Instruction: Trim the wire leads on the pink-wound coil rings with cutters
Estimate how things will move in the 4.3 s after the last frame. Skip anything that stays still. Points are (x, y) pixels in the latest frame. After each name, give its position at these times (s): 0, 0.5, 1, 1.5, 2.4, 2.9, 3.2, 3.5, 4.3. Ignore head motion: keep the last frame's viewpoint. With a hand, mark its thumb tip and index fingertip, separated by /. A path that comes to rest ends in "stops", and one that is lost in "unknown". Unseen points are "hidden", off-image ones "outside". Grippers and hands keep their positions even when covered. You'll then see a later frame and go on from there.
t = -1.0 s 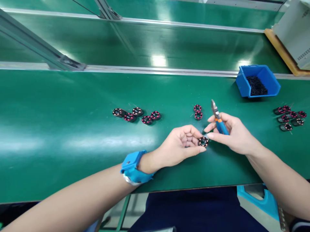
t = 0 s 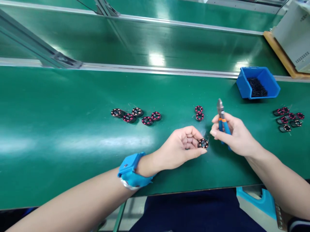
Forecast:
blue-handled wire cutters: (222, 121) (224, 135) (224, 141) (224, 141) (223, 135) (227, 125) (227, 117) (222, 121) (221, 122)
black coil ring with pale windings: (203, 144) (201, 145) (200, 146) (200, 146) (200, 147) (161, 124) (156, 122) stops
pink-wound coil ring: (200, 117) (200, 117) (200, 117) (200, 117) (200, 117) (200, 117) (200, 117) (209, 129) (214, 129)
left hand: (208, 154)/(202, 143) (206, 156)/(206, 141) (206, 157)/(208, 141) (206, 157)/(208, 142) (205, 158)/(206, 141) (173, 131)/(170, 121) (205, 126)/(194, 117) (206, 133)/(204, 129) (208, 124)/(206, 119)
right hand: (210, 135)/(214, 125) (222, 146)/(213, 142) (224, 152)/(215, 150) (224, 153)/(215, 151) (222, 145)/(215, 144) (224, 132)/(216, 129) (220, 125)/(217, 122) (212, 133)/(213, 125) (208, 135)/(212, 124)

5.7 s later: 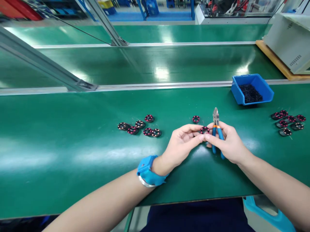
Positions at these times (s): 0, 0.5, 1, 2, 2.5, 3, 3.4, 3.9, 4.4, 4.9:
blue-handled wire cutters: (217, 128) (214, 130) (214, 148) (212, 152) (213, 152) (212, 147) (213, 151) (212, 152) (212, 151) (213, 149)
pink-wound coil ring: (204, 131) (202, 133) (183, 150) (181, 155) (180, 155) (180, 155) (179, 152) (180, 152) (182, 152) (184, 154)
left hand: (206, 137)/(204, 130) (208, 139)/(204, 132) (190, 159)/(191, 149) (190, 163)/(196, 152) stops
right hand: (201, 139)/(207, 130) (198, 143)/(205, 134) (211, 157)/(206, 155) (210, 166)/(205, 163) (211, 166)/(206, 163) (209, 158)/(205, 157) (211, 162)/(206, 161) (209, 164)/(205, 162) (210, 164)/(205, 162) (211, 160)/(205, 157)

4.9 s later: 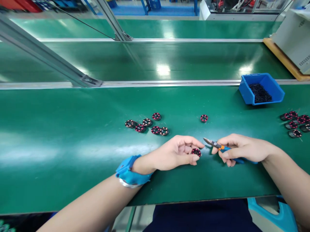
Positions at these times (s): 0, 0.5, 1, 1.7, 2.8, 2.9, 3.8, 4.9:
blue-handled wire cutters: (222, 148) (224, 142) (231, 123) (225, 129) (223, 129) (223, 129) (222, 129) (224, 153)
pink-wound coil ring: (196, 153) (175, 130) (163, 118) stops
pink-wound coil ring: (204, 119) (204, 119) (215, 134) (216, 140) (214, 141) (213, 139) (209, 132) (195, 151)
left hand: (201, 161)/(205, 149) (182, 136)/(181, 124) (221, 136)/(217, 131) (209, 136)/(201, 146) (210, 127)/(205, 137) (203, 122)/(199, 133) (214, 140)/(212, 129) (197, 160)/(206, 148)
right hand: (221, 159)/(213, 156) (223, 153)/(215, 149) (220, 135)/(221, 128) (216, 143)/(217, 133) (211, 141)/(214, 132) (211, 140)/(213, 132) (211, 135)/(211, 131) (222, 169)/(217, 164)

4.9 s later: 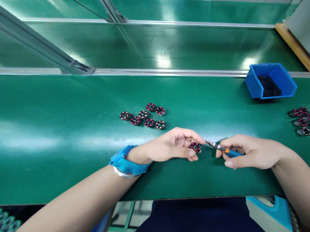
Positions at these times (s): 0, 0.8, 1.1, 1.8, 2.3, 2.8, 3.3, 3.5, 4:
right hand: (224, 168)/(218, 161) (225, 168)/(220, 163) (224, 167)/(219, 163) (224, 166)/(220, 163) (223, 163)/(219, 162) (221, 162)/(217, 160) (220, 160)/(216, 160) (219, 158)/(215, 158) (225, 164)/(218, 162)

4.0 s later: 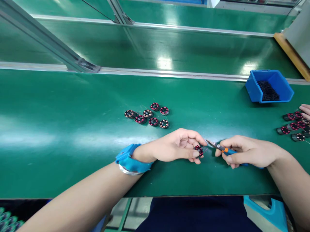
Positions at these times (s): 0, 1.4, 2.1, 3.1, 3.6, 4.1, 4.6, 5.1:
blue-handled wire cutters: (226, 150) (229, 137) (227, 139) outside (292, 136) (259, 166) (235, 159) (235, 159)
pink-wound coil ring: (198, 151) (195, 135) hidden hidden hidden hidden hidden hidden
small cluster of coil rings: (146, 116) (146, 116) (132, 114) (124, 111) stops
large batch of pink-wound coil rings: (295, 126) (295, 126) (295, 126) (293, 122) (254, 135) (239, 126) stops
pink-wound coil ring: hidden hidden hidden hidden hidden (225, 133) (225, 126) (220, 125)
left hand: (204, 158)/(208, 147) (197, 140)/(198, 133) (155, 107)/(152, 107) (290, 143)/(297, 102) (265, 150)/(262, 111) (222, 145)/(215, 123) (222, 131)/(220, 126) (223, 131)/(224, 125)
right hand: (225, 163)/(218, 161) (225, 146)/(220, 142) (222, 148)/(216, 144) (306, 121)/(303, 116) unknown

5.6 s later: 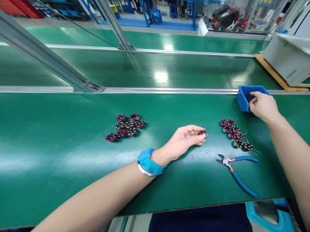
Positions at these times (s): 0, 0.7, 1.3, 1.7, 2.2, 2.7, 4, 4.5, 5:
pink-wound coil ring: (201, 133) (205, 135) (207, 136) (207, 137) (208, 138) (208, 138) (194, 116) stops
pink-wound coil ring: hidden hidden hidden hidden hidden hidden (223, 124) (206, 139) (208, 135)
left hand: (208, 138)/(205, 132) (209, 142)/(207, 135) (211, 144)/(209, 135) (210, 145)/(209, 135) (210, 145)/(209, 135) (210, 146)/(208, 135) (220, 126)/(226, 121) (207, 140)/(209, 139) (215, 142)/(209, 136)
right hand: (253, 101)/(250, 95) (217, 131)/(214, 136) (216, 135)/(219, 134) (215, 135)/(219, 134) (212, 137)/(215, 135) (215, 136)/(212, 140) (246, 99)/(249, 96) (241, 101)/(240, 100) (215, 126)/(214, 126)

